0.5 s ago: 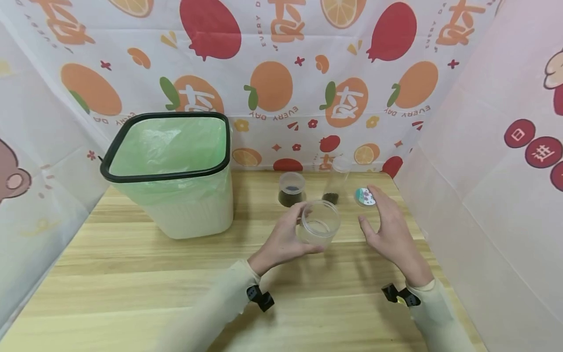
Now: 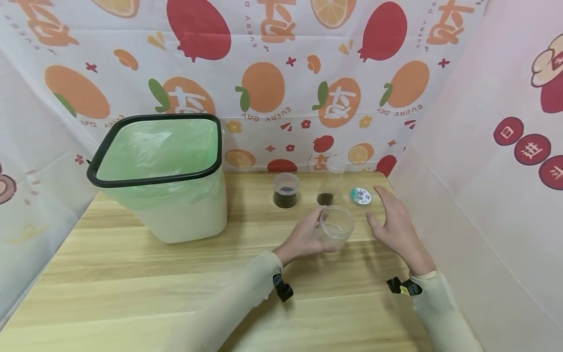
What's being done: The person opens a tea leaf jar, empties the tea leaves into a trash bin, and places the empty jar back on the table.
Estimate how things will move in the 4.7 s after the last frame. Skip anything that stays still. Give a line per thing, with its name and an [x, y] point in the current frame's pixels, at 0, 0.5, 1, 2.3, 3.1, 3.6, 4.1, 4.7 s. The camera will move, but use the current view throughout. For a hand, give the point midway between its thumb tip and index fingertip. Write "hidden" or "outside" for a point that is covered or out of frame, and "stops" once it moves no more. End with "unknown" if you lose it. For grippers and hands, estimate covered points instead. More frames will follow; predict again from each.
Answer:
wide clear plastic jar: [335, 227] [354, 228] [364, 229] [369, 228] [356, 236] stops
left hand: [320, 229] [337, 227] [348, 226] [352, 224] [309, 225] [296, 225] [291, 225] [286, 217]
right hand: [359, 200] [367, 198] [369, 195] [364, 184] [325, 164] [320, 164] [319, 165] [320, 160]

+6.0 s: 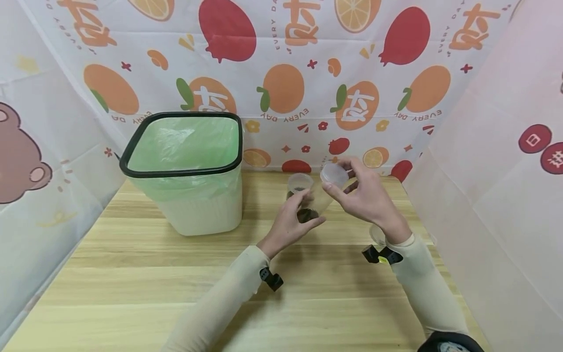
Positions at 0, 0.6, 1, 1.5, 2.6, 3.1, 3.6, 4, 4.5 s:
tall clear plastic jar: [319, 196] [314, 208] [314, 214] [311, 220] [303, 221] [300, 225] [290, 221] [286, 223] [287, 227]
translucent jar lid: [334, 176] [331, 193] [332, 196] [329, 201] [323, 206] [324, 210] [332, 185] [341, 174] [341, 183]
clump of dark tea leaves: [307, 215] [297, 225] [297, 233] [294, 237] [284, 236] [280, 239] [273, 239] [269, 241] [270, 245]
left hand: [305, 206] [296, 218] [294, 226] [295, 232] [284, 231] [279, 233] [271, 234] [267, 235] [268, 239]
right hand: [315, 177] [309, 193] [309, 198] [306, 207] [301, 206] [296, 215] [308, 188] [319, 169] [325, 180]

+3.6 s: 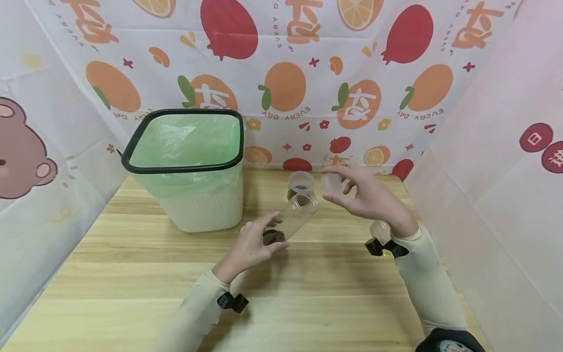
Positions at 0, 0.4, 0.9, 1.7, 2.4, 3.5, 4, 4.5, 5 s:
tall clear plastic jar: [290, 219] [287, 221] [288, 224] [288, 224] [270, 213] [182, 180] [140, 159] [138, 139] [141, 136]
translucent jar lid: [333, 183] [341, 172] [342, 182] [338, 195] [342, 199] stops
clump of dark tea leaves: [274, 237] [270, 239] [271, 243] [270, 243] [257, 233] [168, 212] [117, 196] [96, 166] [99, 154]
left hand: [271, 231] [268, 232] [269, 236] [268, 238] [252, 226] [161, 197] [115, 179] [92, 149] [93, 142]
right hand: [308, 186] [320, 168] [326, 178] [324, 193] [310, 158] [222, 132] stops

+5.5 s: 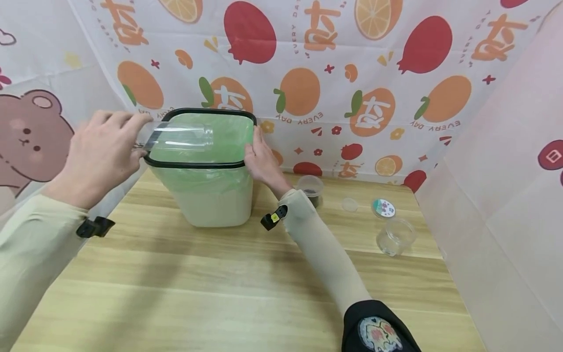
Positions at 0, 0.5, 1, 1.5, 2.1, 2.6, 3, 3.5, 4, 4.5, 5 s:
tall clear plastic jar: [170, 136] [180, 139] [184, 139] [182, 138] [187, 136] [188, 132] [189, 127] [182, 121] [181, 121] [175, 114] [170, 113]
clump of dark tea leaves: [139, 145] [153, 142] [201, 149] [197, 151] [202, 152] [200, 152] [200, 150] hidden hidden hidden hidden
left hand: [129, 134] [134, 127] [138, 130] [140, 123] [157, 120] [163, 118] [171, 117] [172, 113] [160, 112] [147, 105] [137, 102]

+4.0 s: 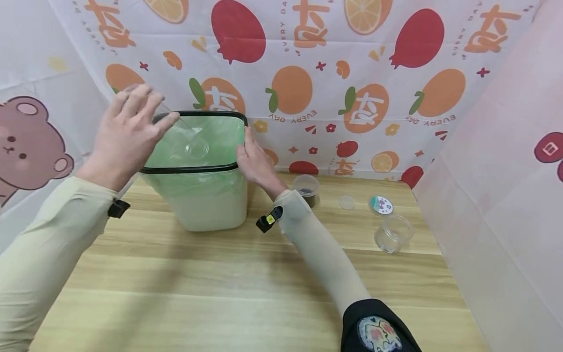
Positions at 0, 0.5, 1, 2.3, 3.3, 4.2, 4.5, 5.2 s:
tall clear plastic jar: [169, 123] [162, 116] [157, 115] [150, 115] [171, 103] [195, 102] [215, 124] [280, 178]
left hand: [146, 115] [132, 108] [122, 106] [101, 105] [131, 112] [163, 120] [192, 139] [261, 193]
right hand: [228, 132] [228, 132] [226, 131] [223, 128] [244, 123] [267, 131] [278, 140] [314, 170]

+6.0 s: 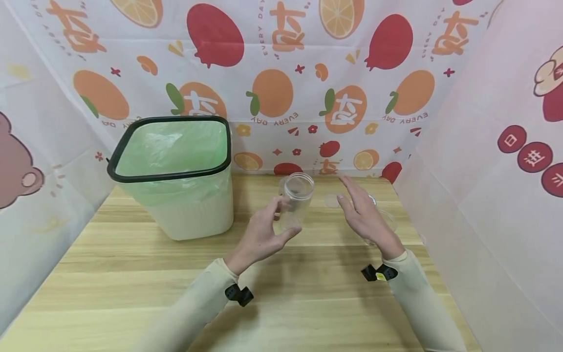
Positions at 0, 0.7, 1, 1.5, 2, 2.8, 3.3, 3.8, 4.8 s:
tall clear plastic jar: [294, 201] [318, 201] [327, 202] [337, 203] [342, 205] [349, 209] stops
left hand: [282, 217] [303, 215] [312, 216] [322, 216] [327, 217] [331, 220] [322, 220] [288, 221] [254, 233]
right hand: [324, 185] [335, 186] [339, 185] [346, 184] [352, 182] [359, 177] [357, 171] [331, 159] [287, 166]

